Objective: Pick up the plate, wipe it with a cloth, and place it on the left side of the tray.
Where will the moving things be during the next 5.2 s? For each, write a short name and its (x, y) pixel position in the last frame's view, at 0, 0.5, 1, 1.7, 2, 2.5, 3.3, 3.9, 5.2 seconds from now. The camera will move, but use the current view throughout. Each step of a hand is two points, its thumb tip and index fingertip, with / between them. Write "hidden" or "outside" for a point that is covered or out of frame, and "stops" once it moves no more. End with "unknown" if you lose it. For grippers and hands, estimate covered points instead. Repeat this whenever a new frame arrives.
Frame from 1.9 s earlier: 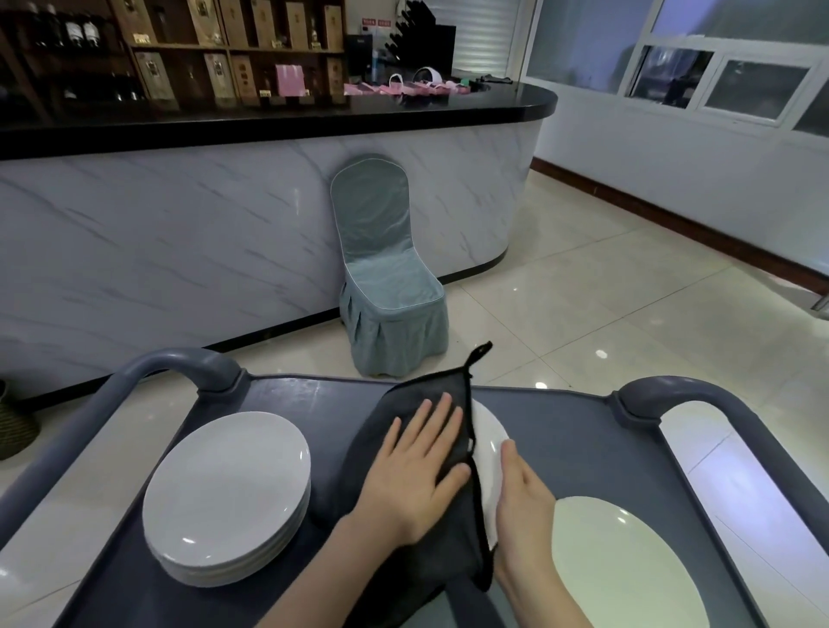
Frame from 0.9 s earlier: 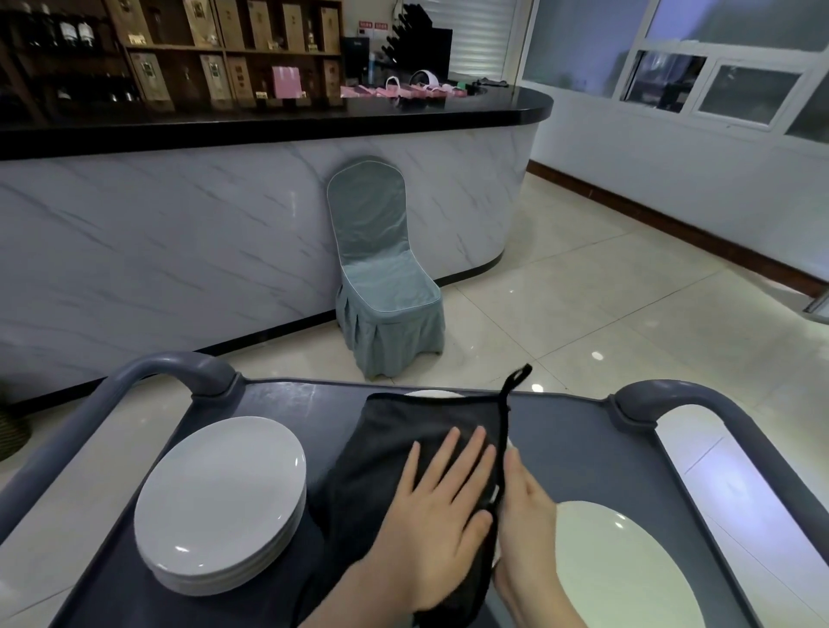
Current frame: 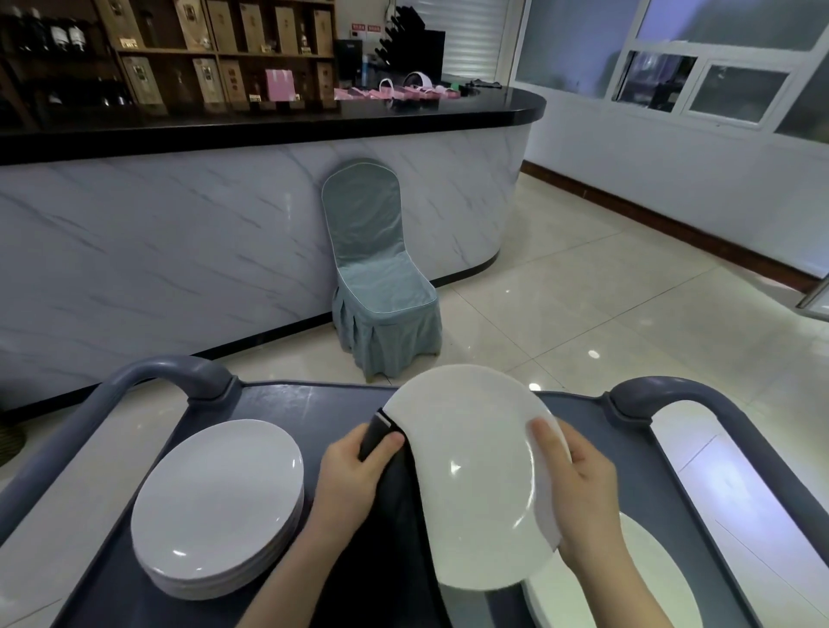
round white plate: (469, 474) (459, 529) (448, 524) (439, 517) (439, 480) (436, 514) (444, 522) (434, 506) (439, 524)
black and purple cloth: (386, 524) (381, 545) (364, 539) (355, 512) (355, 515) (356, 532) (349, 524) (350, 537) (343, 539)
left hand: (396, 435)/(399, 441) (422, 445)/(416, 450) (415, 446)/(408, 452) (416, 442)/(397, 452) (379, 425)/(383, 422) (394, 437)/(387, 447) (409, 446)/(399, 458) (384, 439)/(386, 445) (410, 449)/(404, 460)
right hand: (533, 421)/(517, 420) (482, 439)/(465, 446) (470, 440)/(451, 443) (442, 435)/(451, 452) (491, 408)/(492, 444) (459, 424)/(477, 462) (449, 430)/(451, 454) (464, 418)/(459, 443) (435, 435)/(468, 464)

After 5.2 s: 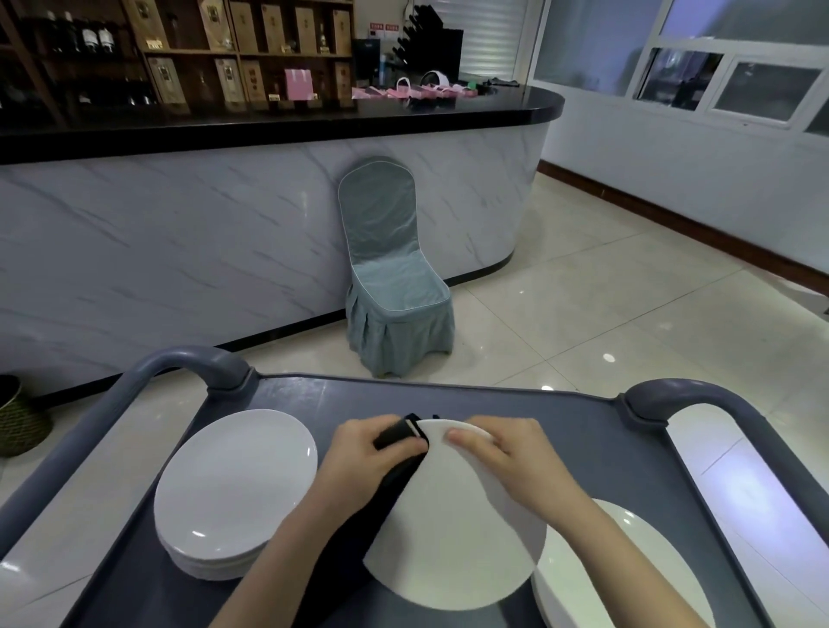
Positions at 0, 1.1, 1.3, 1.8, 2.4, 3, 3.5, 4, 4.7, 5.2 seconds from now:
round white plate: (451, 514) (432, 433) (449, 504) (427, 444) (431, 449) (433, 469) (440, 481) (446, 484) (457, 435) (462, 456)
black and purple cloth: (356, 524) (376, 529) (348, 526) (387, 532) (349, 523) (404, 516) (411, 518) (406, 512) (395, 491) (412, 481)
left hand: (423, 441)/(417, 451) (359, 408)/(371, 420) (413, 428)/(410, 441) (365, 431)/(371, 438) (352, 394)/(371, 412) (410, 402)/(411, 365) (417, 399)/(422, 360) (427, 429)/(432, 374) (449, 480)/(455, 425) (476, 422)/(485, 371)
right hand: (447, 427)/(480, 457) (498, 400)/(484, 419) (449, 413)/(457, 433) (500, 424)/(477, 443) (424, 506)/(403, 472) (440, 415)/(416, 449) (458, 423)/(434, 463) (484, 411)/(451, 419) (521, 388)/(488, 401) (489, 414)/(458, 409)

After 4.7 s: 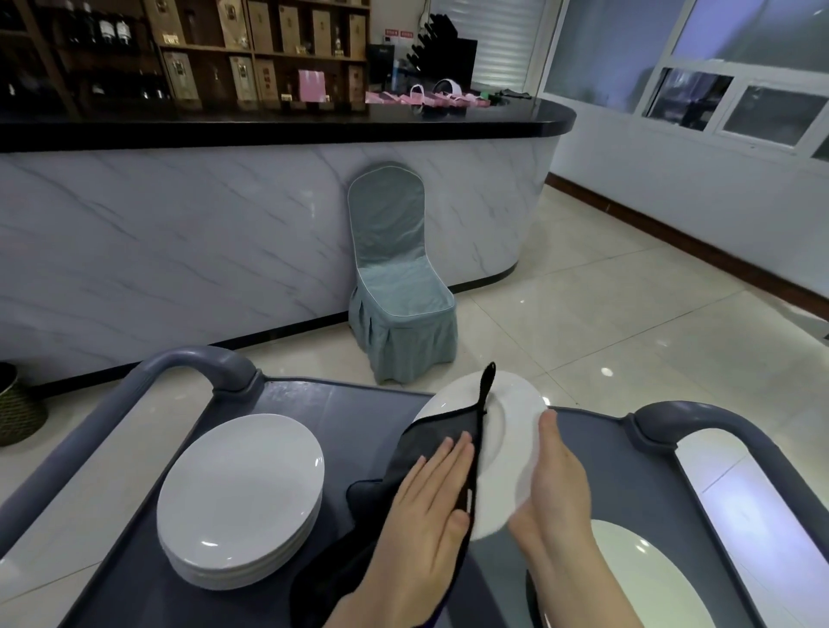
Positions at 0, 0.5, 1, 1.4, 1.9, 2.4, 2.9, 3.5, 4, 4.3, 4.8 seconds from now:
round white plate: (477, 456) (479, 478) (490, 476) (499, 456) (478, 483) (395, 454) (314, 468) (271, 495) (265, 496) (241, 485) (241, 485)
black and purple cloth: (402, 505) (421, 496) (426, 499) (418, 509) (400, 557) (369, 569) stops
round white plate: (623, 593) (623, 593) (623, 593) (623, 593) (623, 593) (623, 593) (623, 593) (623, 593) (623, 593) (623, 593) outside
left hand: (465, 501)/(473, 443) (494, 441)/(505, 390) (493, 492)/(498, 433) (461, 485)/(464, 434) (430, 474)/(422, 432) (347, 417)/(334, 399) (227, 459)/(220, 428) (157, 496)/(170, 466) (165, 498)/(159, 469) (328, 499)/(337, 485) (565, 592)/(554, 548)
right hand: (541, 408)/(506, 420) (508, 435)/(476, 427) (546, 429)/(511, 443) (558, 408)/(519, 427) (523, 436)/(504, 477) (346, 500)/(343, 452) (363, 465)/(355, 451) (315, 474)/(309, 455) (320, 472)/(324, 453) (418, 496)/(413, 482) (689, 624)/(679, 576)

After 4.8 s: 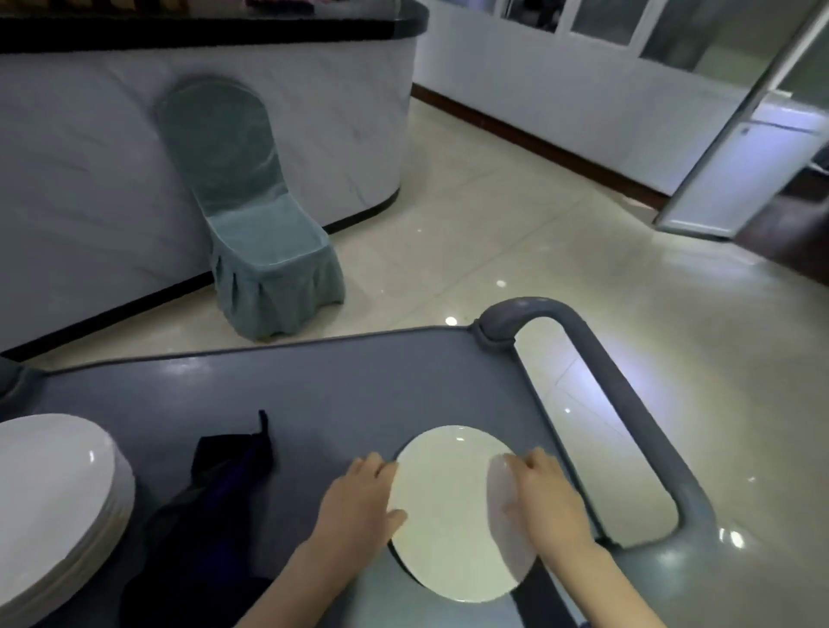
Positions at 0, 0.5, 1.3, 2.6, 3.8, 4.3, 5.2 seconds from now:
black and purple cloth: (207, 537) (207, 537) (207, 537) (291, 464) (230, 478) (215, 492) (163, 491)
round white plate: (462, 513) (454, 513) (328, 496) (338, 465) (280, 481) (257, 486) (293, 455)
left hand: (405, 501)/(398, 464) (404, 513)/(400, 467) (204, 517)/(208, 498) (244, 522)/(242, 514) (251, 451)/(242, 398) (278, 478)/(262, 405) (225, 477)/(217, 412)
right hand: (511, 492)/(506, 454) (519, 509)/(523, 467) (360, 452)/(350, 459) (369, 431)/(357, 444) (312, 425)/(299, 465) (288, 426)/(265, 456) (336, 389)/(328, 437)

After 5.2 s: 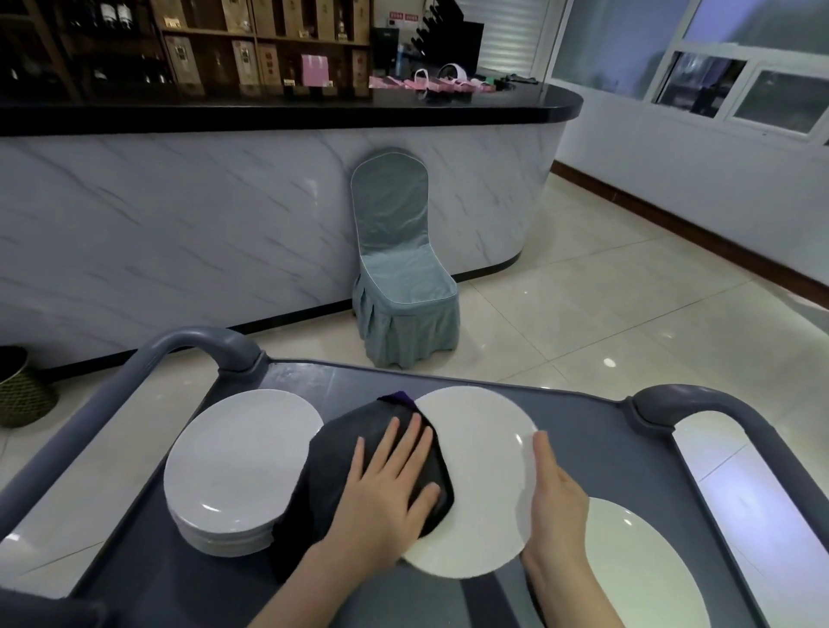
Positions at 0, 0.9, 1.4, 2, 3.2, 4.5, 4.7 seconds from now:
black and purple cloth: (365, 479) (401, 496) (390, 480) (374, 482) (363, 495) (358, 497) (364, 503)
round white plate: (456, 482) (446, 482) (472, 492) (453, 500) (444, 499) (441, 486) (436, 533)
left hand: (432, 481)/(428, 425) (485, 522)/(474, 454) (442, 437)/(425, 434) (423, 430)/(409, 434) (391, 425)/(374, 455) (379, 421)/(371, 454) (425, 453)/(396, 466)
right hand: (532, 432)/(518, 474) (515, 438)/(490, 468) (493, 434)/(493, 460) (486, 429)/(502, 466) (491, 426)/(502, 467) (490, 421)/(495, 459) (445, 446)/(487, 477)

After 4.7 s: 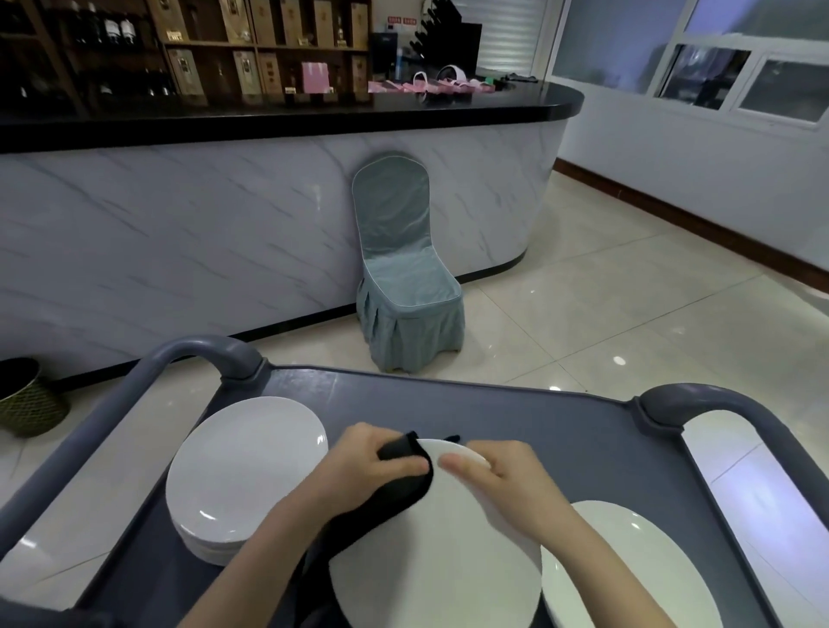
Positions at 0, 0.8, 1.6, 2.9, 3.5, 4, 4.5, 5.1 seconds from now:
black and purple cloth: (363, 511) (360, 509) (362, 501) (355, 507) (350, 522) (358, 513) (345, 525) (393, 497)
round white plate: (437, 541) (435, 528) (446, 510) (438, 509) (416, 461) (433, 535) (402, 434) (431, 447)
left hand: (424, 459)/(396, 473) (418, 447)/(404, 454) (396, 433)/(375, 459) (396, 431)/(383, 456) (348, 430)/(354, 449) (377, 458)/(367, 479) (345, 423)/(351, 435) (405, 390)/(426, 412)
right hand: (445, 452)/(487, 484) (437, 439)/(476, 463) (472, 419)/(509, 457) (461, 425)/(469, 450) (479, 434)/(468, 435) (455, 437)/(479, 472) (453, 487)/(476, 414) (426, 469)/(411, 483)

